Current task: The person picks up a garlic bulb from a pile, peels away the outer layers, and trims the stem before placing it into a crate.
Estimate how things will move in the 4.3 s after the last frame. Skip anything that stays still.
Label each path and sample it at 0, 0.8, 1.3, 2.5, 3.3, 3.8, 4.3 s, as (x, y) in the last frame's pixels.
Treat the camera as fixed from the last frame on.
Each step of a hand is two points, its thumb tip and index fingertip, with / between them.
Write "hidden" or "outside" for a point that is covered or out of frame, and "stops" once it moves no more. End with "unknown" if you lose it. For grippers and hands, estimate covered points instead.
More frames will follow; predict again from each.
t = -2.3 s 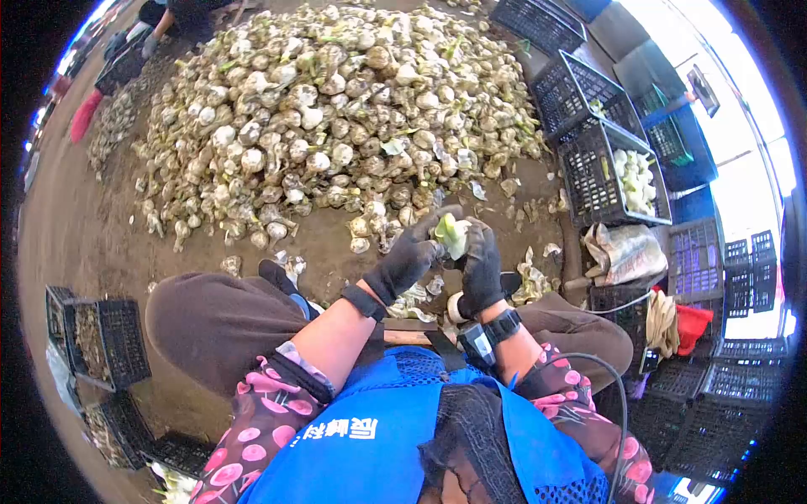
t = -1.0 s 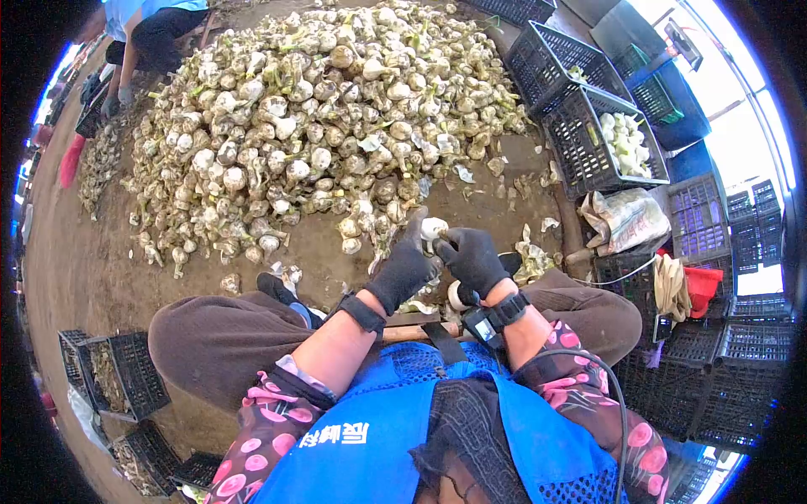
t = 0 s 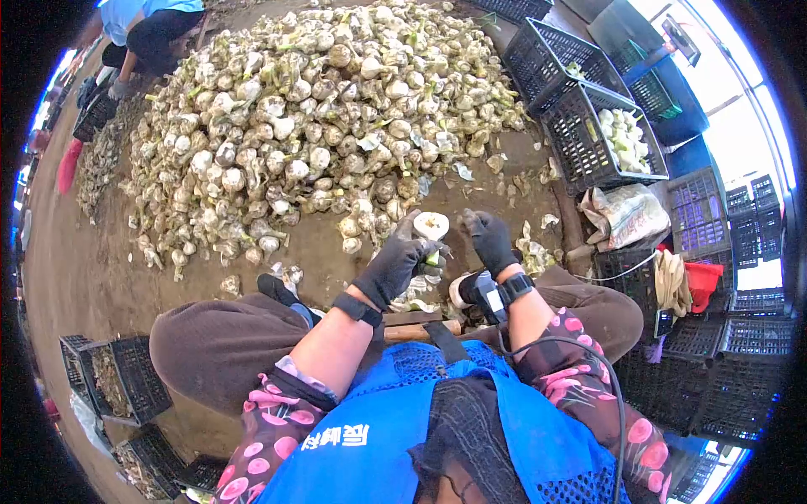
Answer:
garlic bulb with green stem: (431, 227) (445, 244) (453, 233) (567, 94) hidden hidden hidden
garlic bulb with stem: hidden hidden hidden hidden (386, 205) (422, 210) (419, 221)
left hand: (437, 246)/(431, 213) (442, 268)/(443, 232) (443, 257)/(446, 218) (431, 263)/(436, 255) (384, 217)/(373, 188) (405, 225)/(408, 205) (405, 213)/(415, 210)
right hand: (458, 227)/(460, 218) (451, 216)/(453, 219) (463, 215)/(469, 209) (557, 111)/(552, 105) (403, 199)/(397, 191) (415, 223)/(426, 190) (421, 239)/(428, 205)

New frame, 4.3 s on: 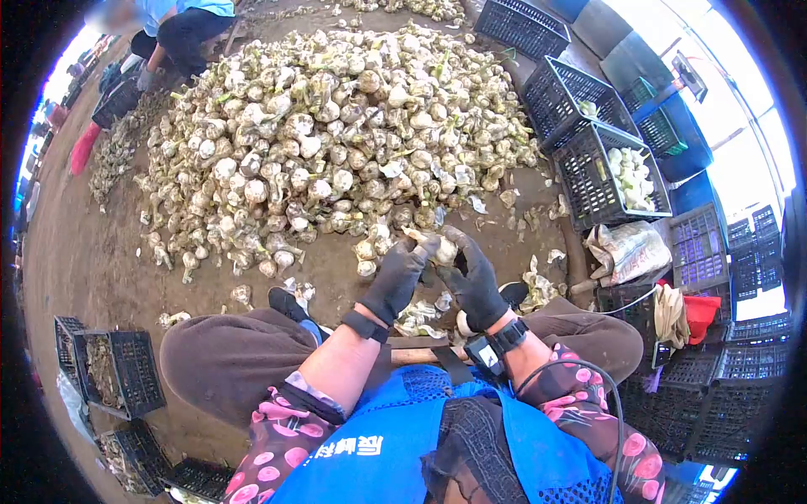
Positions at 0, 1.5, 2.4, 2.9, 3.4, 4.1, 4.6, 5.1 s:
garlic bulb with stem: (441, 249) (453, 261) (445, 249) (442, 250) (445, 253) (442, 251) (445, 274) (456, 275)
left hand: (429, 241)/(437, 239) (422, 253)/(437, 253) (449, 265)/(451, 240) (447, 271)/(441, 243) (443, 278)/(445, 248) (442, 276)/(456, 254) (450, 298)/(457, 297) (457, 291)/(467, 288)
right hand: (442, 267)/(450, 235) (471, 246)/(454, 245) (456, 256)/(457, 239) (459, 254)/(462, 250) (460, 255)/(464, 252) (471, 244)/(469, 242) (441, 256)/(443, 258) (460, 244)/(455, 241)

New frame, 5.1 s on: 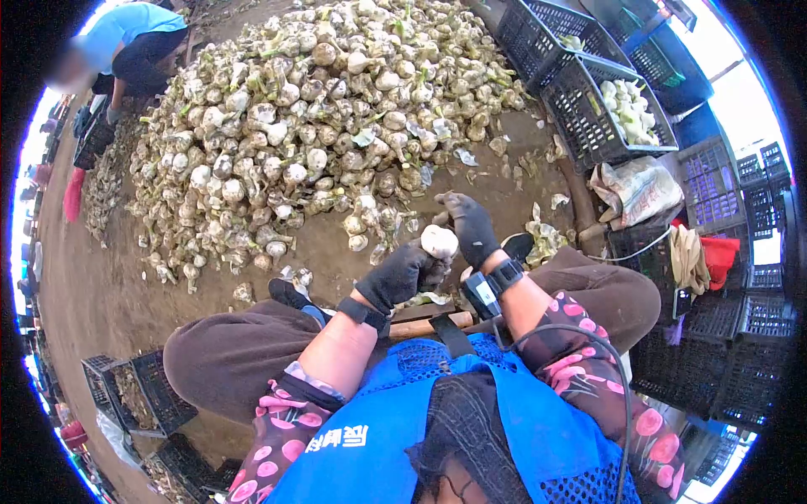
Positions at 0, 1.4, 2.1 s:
garlic bulb with stem: (438, 241) (424, 225) (428, 241)
left hand: (441, 258)/(453, 254) (423, 253)/(441, 240) (440, 257)/(449, 241)
right hand: (441, 205)/(438, 202) (440, 217)/(431, 200) (424, 225)/(432, 224)

